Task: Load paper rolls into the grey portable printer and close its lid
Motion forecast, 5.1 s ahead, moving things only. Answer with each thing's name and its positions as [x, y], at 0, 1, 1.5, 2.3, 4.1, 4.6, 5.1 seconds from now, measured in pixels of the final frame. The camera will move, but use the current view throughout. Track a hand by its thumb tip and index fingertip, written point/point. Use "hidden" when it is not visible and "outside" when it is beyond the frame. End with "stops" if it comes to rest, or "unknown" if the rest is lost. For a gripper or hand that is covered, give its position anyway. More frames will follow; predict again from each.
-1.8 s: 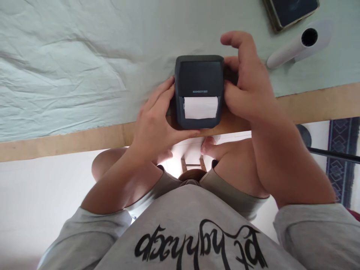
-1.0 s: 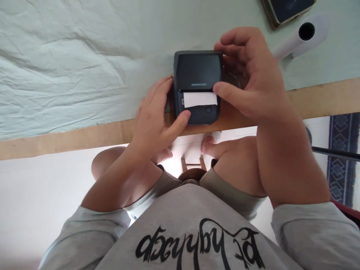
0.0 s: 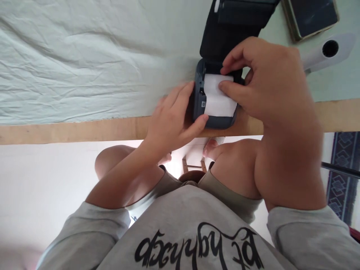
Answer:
grey portable printer: [217, 86] [221, 87] [221, 84] [226, 82] [224, 83] stops
thick white paper roll with small core: [218, 89] [303, 44] [289, 52] [264, 65] stops
thin white paper roll with wide black core: [319, 56] [319, 56] [319, 56] hidden [302, 63] [302, 65] [304, 48]
left hand: [208, 118]/[203, 86] [196, 118]/[204, 86] [200, 118]/[206, 85] [205, 117]/[204, 83] stops
right hand: [225, 89]/[221, 73] [300, 41]/[290, 19] [255, 62]/[279, 61] [270, 76]/[296, 44] [287, 83]/[304, 42] [279, 86]/[294, 54] [279, 75]/[285, 30]

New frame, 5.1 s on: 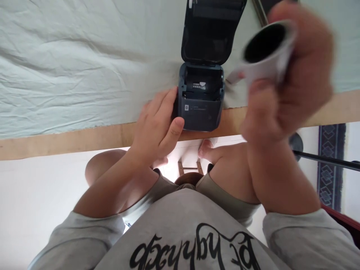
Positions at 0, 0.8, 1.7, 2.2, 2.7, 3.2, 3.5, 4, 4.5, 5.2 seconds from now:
grey portable printer: [201, 89] [197, 90] [201, 89] [201, 90] [201, 95] stops
thin white paper roll with wide black core: [267, 54] [203, 75] [201, 109] stops
left hand: [186, 123]/[189, 87] [184, 122]/[187, 88] [191, 113]/[189, 82] [192, 115]/[189, 80] [194, 117]/[189, 82] [198, 123]/[197, 86] [197, 123]/[197, 87] stops
right hand: [250, 79]/[249, 37] [209, 84]/[207, 79] [221, 102]/[220, 64] [229, 75]/[259, 4] unknown

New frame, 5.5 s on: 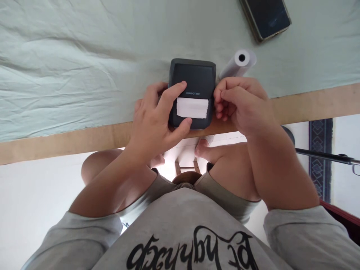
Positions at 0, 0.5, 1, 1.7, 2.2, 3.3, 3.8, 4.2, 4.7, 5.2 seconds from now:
left hand: [188, 121]/[186, 87] [188, 121]/[186, 88] [187, 121]/[185, 88] [189, 121]/[187, 88] [189, 122]/[187, 88] [188, 121]/[187, 87] [198, 131]/[177, 81] [195, 133]/[176, 85] [194, 135]/[176, 93] [196, 134]/[174, 94]
right hand: [215, 97]/[219, 105] [202, 110]/[217, 110] [205, 112]/[218, 107] [201, 114]/[217, 111] [223, 77]/[231, 106] [229, 69]/[237, 85] [208, 85]/[220, 107] [204, 85]/[224, 103] [201, 95]/[218, 110] [204, 86]/[221, 109]

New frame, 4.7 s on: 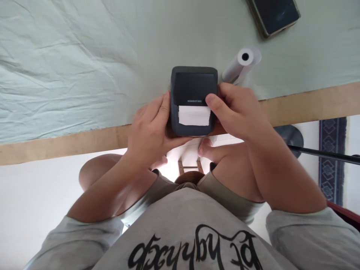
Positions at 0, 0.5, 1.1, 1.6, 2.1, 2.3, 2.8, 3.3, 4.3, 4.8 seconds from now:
grey portable printer: [194, 100] [194, 100] [196, 101] [195, 95] [194, 97] [195, 96] [195, 95] stops
thick white paper roll with small core: [238, 65] [238, 65] [238, 65] [238, 65] [238, 65] [238, 65] [238, 65] [238, 65] [236, 77] [228, 77]
thin white paper roll with wide black core: [194, 116] [194, 116] [194, 116] [194, 116] [193, 97] [194, 99] [353, 26] [288, 51] [283, 57] [283, 57]
left hand: [196, 136]/[178, 93] [198, 135]/[176, 95] [185, 125]/[179, 93] [182, 123]/[179, 91] [182, 123]/[178, 90] [180, 123]/[175, 92] [177, 123]/[173, 92] [178, 119]/[173, 93] stops
right hand: [203, 95]/[221, 110] [206, 86]/[224, 109] [208, 103]/[234, 102] [227, 69]/[241, 81] [202, 94]/[189, 82] [201, 95]/[191, 87] [350, 26]/[293, 6] [265, 57]/[277, 58] [228, 88]/[241, 52] [222, 90]/[220, 69]

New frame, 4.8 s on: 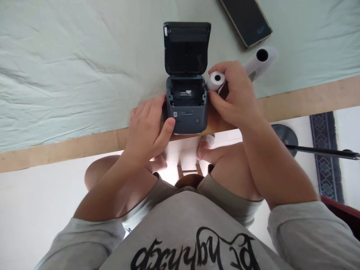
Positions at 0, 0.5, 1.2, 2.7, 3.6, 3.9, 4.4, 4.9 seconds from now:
grey portable printer: [187, 96] [187, 99] [186, 100] [187, 104] stops
thick white paper roll with small core: [215, 82] [191, 80] [182, 95] [190, 113] stops
left hand: [175, 118]/[171, 97] [176, 120]/[169, 98] [172, 112]/[168, 95] [186, 111]/[177, 58] [183, 100]/[191, 79] [184, 100]/[190, 79] [183, 103]/[190, 81] [183, 102]/[187, 78]
right hand: [211, 93]/[208, 76] [197, 90]/[193, 83] [191, 101]/[190, 104] [204, 81]/[201, 65] [187, 102]/[190, 96] [189, 101]/[189, 98] [189, 109]/[188, 99] [191, 108]/[190, 99]

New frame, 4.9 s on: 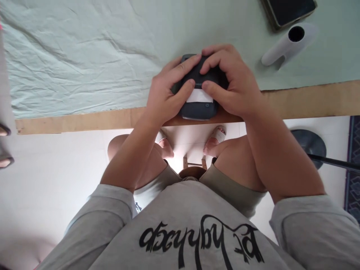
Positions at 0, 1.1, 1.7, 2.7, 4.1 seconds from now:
right hand: [202, 91]/[201, 80] [208, 83]/[205, 78] [201, 84]/[202, 74] [205, 86]/[201, 78] [199, 83]/[200, 77]

